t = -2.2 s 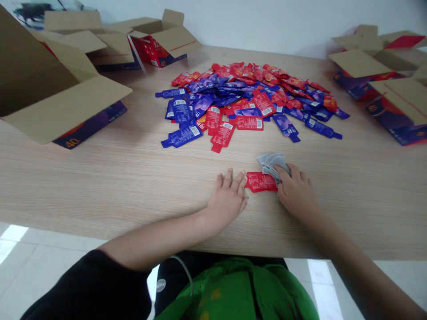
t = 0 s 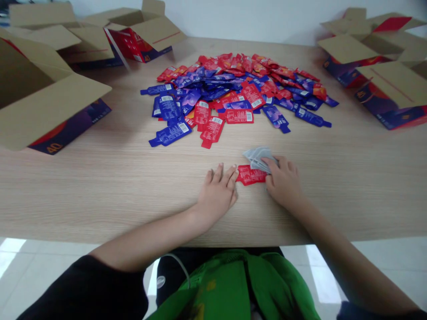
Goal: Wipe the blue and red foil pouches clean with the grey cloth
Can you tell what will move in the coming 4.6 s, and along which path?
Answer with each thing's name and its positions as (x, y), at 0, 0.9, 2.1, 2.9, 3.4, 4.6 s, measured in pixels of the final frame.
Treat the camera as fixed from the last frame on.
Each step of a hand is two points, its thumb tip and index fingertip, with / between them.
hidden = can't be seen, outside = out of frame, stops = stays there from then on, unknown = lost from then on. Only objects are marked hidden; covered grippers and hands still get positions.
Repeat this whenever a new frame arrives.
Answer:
grey cloth: (259, 159) hidden (247, 159) (244, 157) (239, 151) (268, 176)
red foil pouch: (252, 175) (254, 167) (242, 178) (241, 177) (240, 176) (245, 173)
left hand: (233, 190)/(237, 173) (238, 173)/(240, 171) (237, 194)/(234, 173) (234, 188)/(235, 173) (235, 190)/(234, 175) (241, 192)/(239, 171)

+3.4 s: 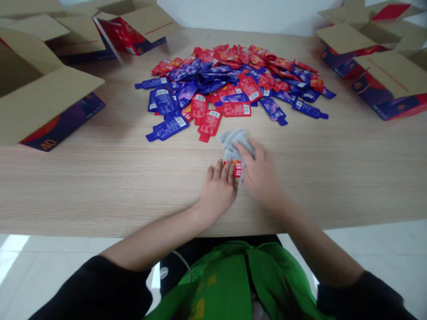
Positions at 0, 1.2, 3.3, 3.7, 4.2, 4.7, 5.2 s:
grey cloth: (236, 144) (266, 169) (238, 94) (240, 98) (258, 130) (268, 139) (269, 139)
red foil pouch: (238, 169) (244, 166) (236, 116) stops
red foil pouch: hidden hidden hidden (221, 71) (218, 114) (237, 146) (238, 165)
right hand: (250, 163)/(241, 146) (281, 181)/(265, 166) (242, 104)/(236, 95) (245, 110)/(239, 100) (266, 142)/(256, 130) (278, 151)/(267, 140) (277, 151)/(268, 140)

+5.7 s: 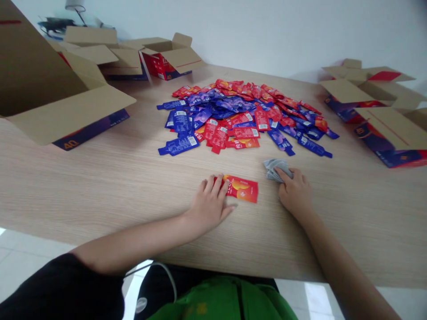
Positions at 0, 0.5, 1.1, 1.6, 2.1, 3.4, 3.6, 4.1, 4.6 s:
grey cloth: (277, 170) (262, 168) (262, 176) (216, 169) (261, 171) (238, 169) (259, 175) (263, 184) (219, 169)
red foil pouch: (240, 188) (239, 189) (240, 188) (252, 189) (241, 186) (235, 188) (243, 185) (241, 191) (224, 189)
left hand: (232, 203)/(227, 181) (222, 205)/(221, 184) stops
right hand: (283, 182)/(276, 169) (265, 179)/(255, 162) (266, 195)/(261, 179) (223, 187)/(220, 169) (265, 182)/(259, 164) (248, 188)/(241, 170) (267, 191)/(262, 175) (272, 194)/(259, 178) (228, 187)/(223, 171)

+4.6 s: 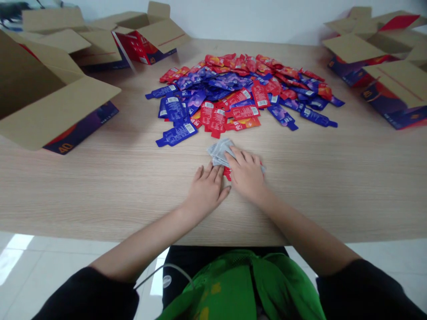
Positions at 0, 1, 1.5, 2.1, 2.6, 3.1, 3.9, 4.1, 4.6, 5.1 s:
grey cloth: (221, 153) (256, 159) (214, 157) (267, 159) (281, 161) (259, 146) (256, 141) (218, 158) (266, 151) (256, 150)
red foil pouch: (228, 172) (243, 171) (258, 170) (245, 170) (253, 166) (246, 168) (246, 168) (259, 164) (249, 167) (246, 167)
left hand: (228, 187)/(223, 168) (229, 187)/(225, 166) (228, 187)/(223, 172) (235, 173)/(227, 164) (234, 180)/(239, 174) (230, 191)/(233, 174) (232, 190)/(233, 173) (231, 190)/(230, 176) (228, 190)/(233, 173) (230, 189)/(233, 173)
right hand: (232, 169)/(225, 154) (265, 177)/(256, 161) (228, 172)/(218, 157) (276, 169)/(267, 154) (283, 170)/(277, 155) (268, 162)/(253, 144) (263, 160)/(254, 145) (233, 171)/(222, 157) (273, 166)/(269, 152) (259, 165)/(257, 150)

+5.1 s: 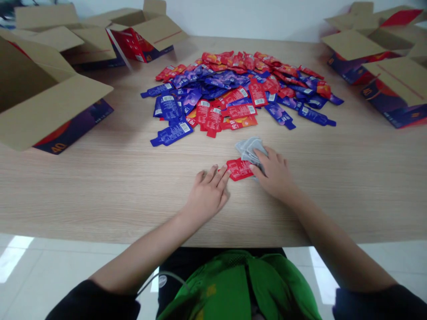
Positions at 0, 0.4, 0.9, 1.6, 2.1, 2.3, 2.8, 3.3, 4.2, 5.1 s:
grey cloth: (252, 150) (277, 150) (239, 158) (258, 147) (261, 157) (248, 161) (239, 106) (264, 121) (273, 139) (285, 173)
red foil pouch: (241, 168) (247, 169) (244, 178) (242, 171) (241, 171) (238, 173) (230, 116) (232, 121) (235, 131) (235, 131)
left hand: (225, 190)/(229, 174) (225, 191)/(231, 175) (227, 194)/(233, 176) (230, 195)/(229, 173) (231, 193)/(231, 172) (240, 188)/(244, 168) (232, 118)/(231, 108) (264, 98)/(259, 96) unknown
right hand: (254, 165)/(253, 150) (284, 160)/(277, 143) (254, 174)/(244, 159) (268, 164)/(257, 146) (271, 172)/(259, 159) (265, 172)/(252, 159) (243, 114)/(241, 104) (276, 132)/(267, 122) (283, 152)/(272, 141) (296, 190)/(287, 176)

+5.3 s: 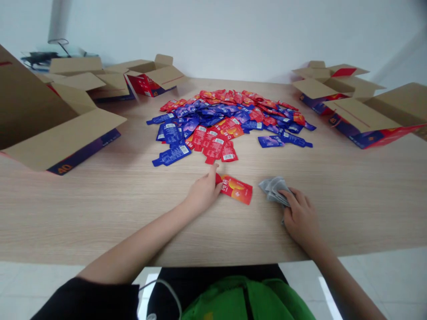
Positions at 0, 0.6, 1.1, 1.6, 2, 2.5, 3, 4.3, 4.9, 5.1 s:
grey cloth: (275, 189) (208, 173) (256, 176) (233, 178) (246, 168) (242, 177) (214, 177) (215, 177) (257, 181) (253, 178)
red foil pouch: (236, 188) (248, 193) (240, 193) (232, 196) (237, 191) (236, 192) (252, 189) (255, 189) (241, 191) (241, 192)
left hand: (218, 183)/(219, 169) (222, 209)/(223, 195) (224, 210)/(226, 193) (222, 210)/(224, 194) (224, 213)/(225, 194) (224, 211)/(226, 193) (225, 212)/(224, 196) (225, 211)/(225, 198) (230, 192)/(223, 185) (236, 199)/(226, 185)
right hand: (287, 205)/(278, 192) (220, 186)/(212, 172) (266, 189)/(258, 175) (243, 197)/(237, 180) (252, 185)/(246, 169) (251, 194)/(247, 177) (229, 188)/(221, 174) (231, 187)/(221, 174) (266, 188)/(258, 177) (249, 195)/(256, 178)

